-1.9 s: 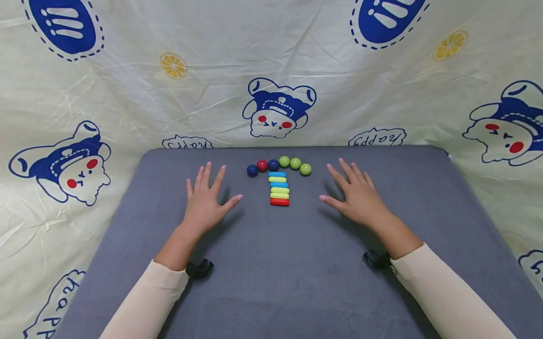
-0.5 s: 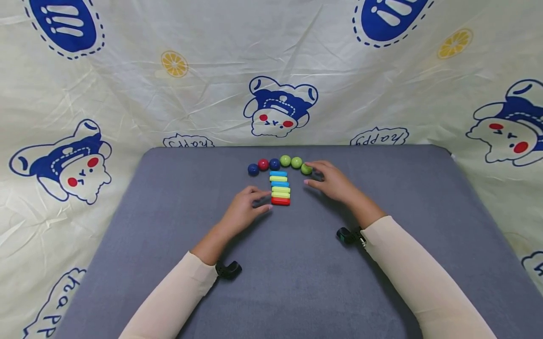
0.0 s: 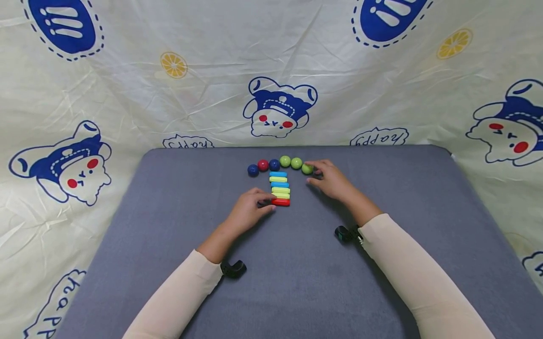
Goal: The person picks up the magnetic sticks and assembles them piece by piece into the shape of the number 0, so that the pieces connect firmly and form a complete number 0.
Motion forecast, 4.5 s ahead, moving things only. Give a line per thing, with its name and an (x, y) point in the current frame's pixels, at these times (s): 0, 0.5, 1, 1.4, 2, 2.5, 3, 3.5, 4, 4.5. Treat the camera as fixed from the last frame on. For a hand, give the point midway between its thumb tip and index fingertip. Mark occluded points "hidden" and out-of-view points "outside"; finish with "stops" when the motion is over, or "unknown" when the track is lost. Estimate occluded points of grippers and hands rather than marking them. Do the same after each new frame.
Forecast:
green magnetic ball: (307, 169) (310, 174) (311, 183) (310, 194) (303, 204) (300, 204) stops
left hand: (285, 202) (286, 203) (285, 204) (286, 207) (289, 208) (289, 207) (287, 206) (288, 206) (284, 198) (274, 186)
right hand: (315, 171) (318, 173) (319, 182) (318, 193) (309, 204) (308, 205) stops

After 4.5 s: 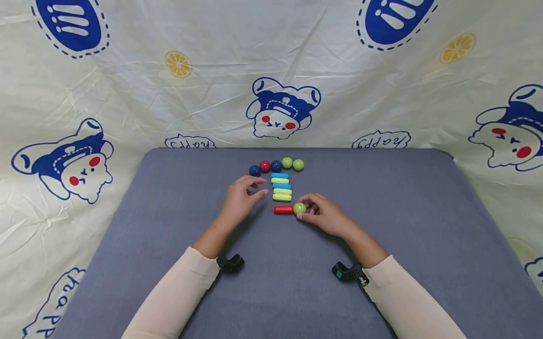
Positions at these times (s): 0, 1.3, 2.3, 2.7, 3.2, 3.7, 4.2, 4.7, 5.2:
dark blue magnetic ball: (255, 171) (254, 172) (255, 180) (255, 186) (260, 198) (266, 206) (267, 208) stops
left hand: (276, 187) (269, 171) (268, 178) (269, 185) (273, 196) (279, 203) (280, 206) (281, 206) (282, 198)

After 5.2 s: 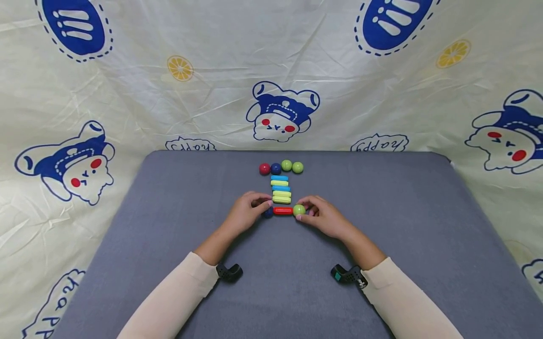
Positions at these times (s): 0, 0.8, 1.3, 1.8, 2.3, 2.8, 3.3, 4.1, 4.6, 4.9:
yellow magnetic stick: (282, 200) (281, 200) (281, 200) (278, 201) (273, 199) (270, 193) (263, 203) (259, 218) (265, 223) (268, 224)
left hand: (282, 200) (285, 198) (286, 201) (283, 202) (278, 200) (275, 193) (273, 193) (272, 204) (277, 208) (279, 208)

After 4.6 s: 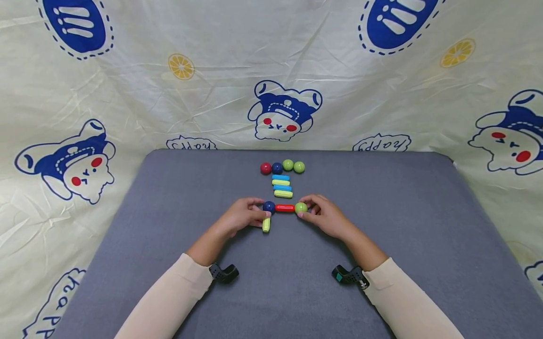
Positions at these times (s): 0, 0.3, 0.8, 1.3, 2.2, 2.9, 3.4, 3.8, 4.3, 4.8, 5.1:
right hand: (308, 208) (308, 208) (307, 207) (308, 207) (309, 204) (317, 184) (315, 172) (311, 166) stops

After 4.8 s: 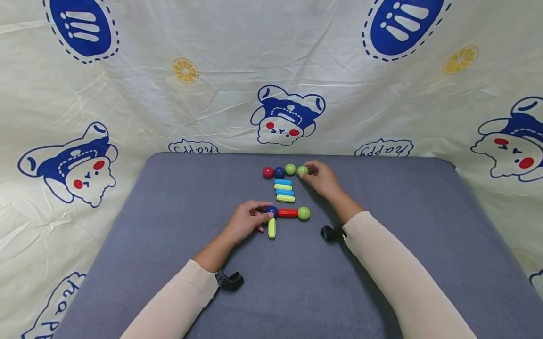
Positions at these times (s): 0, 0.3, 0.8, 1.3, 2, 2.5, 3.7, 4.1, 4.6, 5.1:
green magnetic ball: (302, 171) (303, 172) (302, 176) (296, 191) (286, 222) (279, 242) (271, 244) stops
right hand: (312, 171) (312, 171) (311, 175) (305, 190) (293, 221) (288, 240) (282, 242) (287, 234) (299, 213) (307, 210)

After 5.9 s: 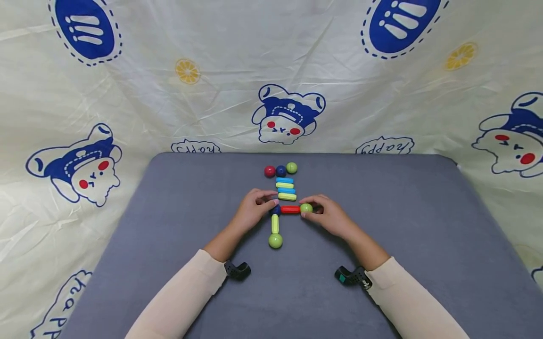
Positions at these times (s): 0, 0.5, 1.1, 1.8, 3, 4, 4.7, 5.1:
green magnetic ball: (275, 241) (275, 241) (275, 241) (275, 241) (274, 229) stops
yellow magnetic stick: (288, 197) (288, 197) (288, 199) (272, 186) (260, 216) (267, 247) (272, 246) (274, 246)
left hand: (287, 197) (294, 195) (294, 199) (281, 189) (271, 215) (280, 244) (283, 243) (283, 235)

